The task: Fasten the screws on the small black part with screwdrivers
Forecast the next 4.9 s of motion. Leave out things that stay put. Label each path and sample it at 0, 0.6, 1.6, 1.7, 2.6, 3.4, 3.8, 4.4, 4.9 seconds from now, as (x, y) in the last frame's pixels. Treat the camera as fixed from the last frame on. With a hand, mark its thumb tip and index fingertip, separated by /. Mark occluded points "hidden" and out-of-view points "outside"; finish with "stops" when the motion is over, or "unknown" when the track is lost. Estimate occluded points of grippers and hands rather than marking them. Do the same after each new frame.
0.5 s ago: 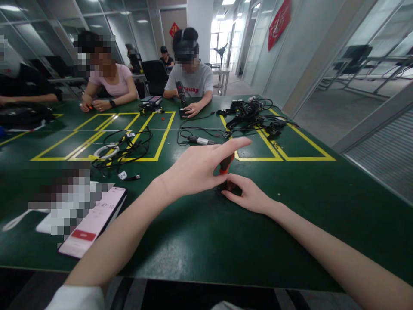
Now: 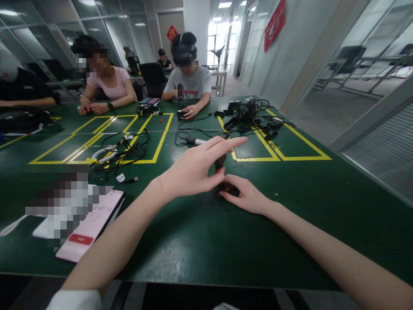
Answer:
left hand: (222, 167)/(246, 142) (226, 167)/(245, 143) (225, 168)/(247, 146) (222, 166)/(249, 147) (236, 150)/(224, 155) (228, 141)/(230, 154) (231, 145)/(231, 152) (231, 143)/(232, 154) (227, 141)/(230, 147)

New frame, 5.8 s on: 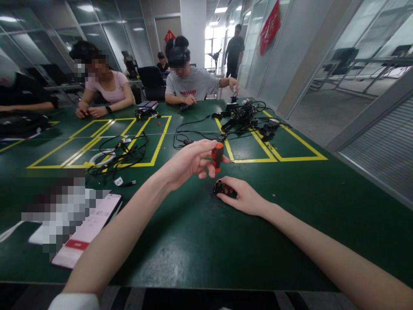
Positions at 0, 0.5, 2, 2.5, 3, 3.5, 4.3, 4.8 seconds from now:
left hand: (224, 141)/(223, 151) (221, 137)/(220, 153) (228, 152)/(230, 156) (227, 148)/(229, 150) (226, 144)/(228, 153) (223, 143)/(223, 151) (227, 146)/(228, 156) (228, 150)/(226, 155)

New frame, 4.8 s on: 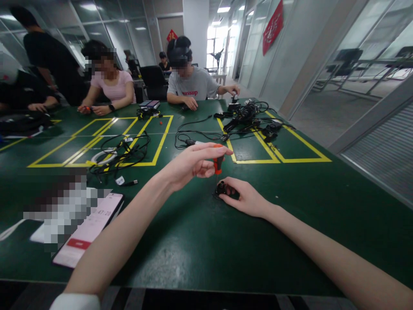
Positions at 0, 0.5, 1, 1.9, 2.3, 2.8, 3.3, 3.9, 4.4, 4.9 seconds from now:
left hand: (232, 151)/(229, 156) (231, 148)/(231, 153) (232, 153)/(231, 151) (230, 148)/(227, 146) (227, 142)/(225, 151) (230, 147)/(228, 153) (226, 142)/(230, 154) (227, 143)/(229, 154) (227, 143)/(234, 147) (231, 148)/(226, 153)

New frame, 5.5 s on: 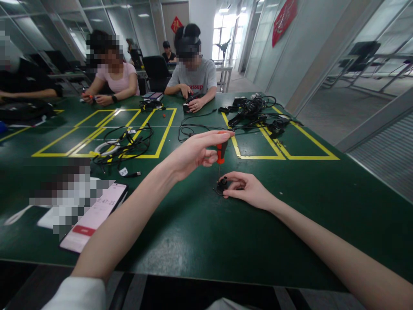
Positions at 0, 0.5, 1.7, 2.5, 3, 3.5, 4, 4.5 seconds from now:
left hand: (235, 136)/(236, 140) (237, 137)/(234, 141) (240, 140)/(235, 143) (244, 141)/(234, 149) (246, 145)/(231, 150) (238, 138)/(230, 147) (227, 131)/(231, 148) (237, 133)/(233, 150)

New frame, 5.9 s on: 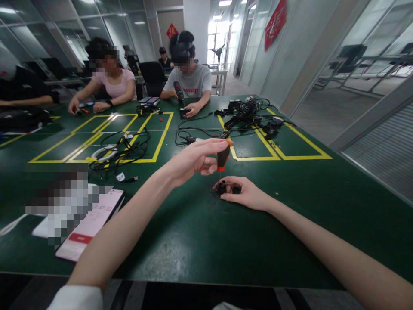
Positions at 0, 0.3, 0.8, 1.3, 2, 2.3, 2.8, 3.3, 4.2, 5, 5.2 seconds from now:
orange and black screwdriver: (223, 157) (221, 157) (221, 158) (222, 158) (211, 158) (214, 160) (213, 165) (224, 165) (221, 159) (214, 157) (218, 161)
left hand: (234, 143)/(233, 152) (231, 137)/(227, 155) (234, 140)/(229, 155) (235, 146)/(231, 155) (230, 156)/(218, 159) (216, 164)/(227, 144) (227, 166)/(227, 148) (227, 167)/(243, 141) (221, 168)/(239, 139) (217, 163)/(232, 139) (223, 169)/(229, 151)

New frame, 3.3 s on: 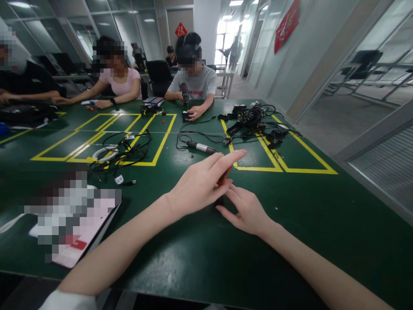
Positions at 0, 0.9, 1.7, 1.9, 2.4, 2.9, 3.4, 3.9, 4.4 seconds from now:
orange and black screwdriver: (223, 176) (220, 171) (213, 168) (217, 172) (218, 175) (217, 176) (217, 179) (214, 177) (216, 176)
left hand: (226, 178)/(244, 153) (220, 179)/(240, 152) (216, 174)/(233, 151) (222, 180)/(229, 162) (228, 179)/(228, 168) (222, 176)/(227, 168) (221, 181)/(233, 167) (218, 178)/(235, 157) (216, 187)/(231, 165)
right hand: (218, 205)/(213, 192) (220, 201)/(216, 201) (217, 203)/(213, 199) (212, 210)/(208, 196) (212, 211)/(209, 198) (213, 210)/(210, 199) stops

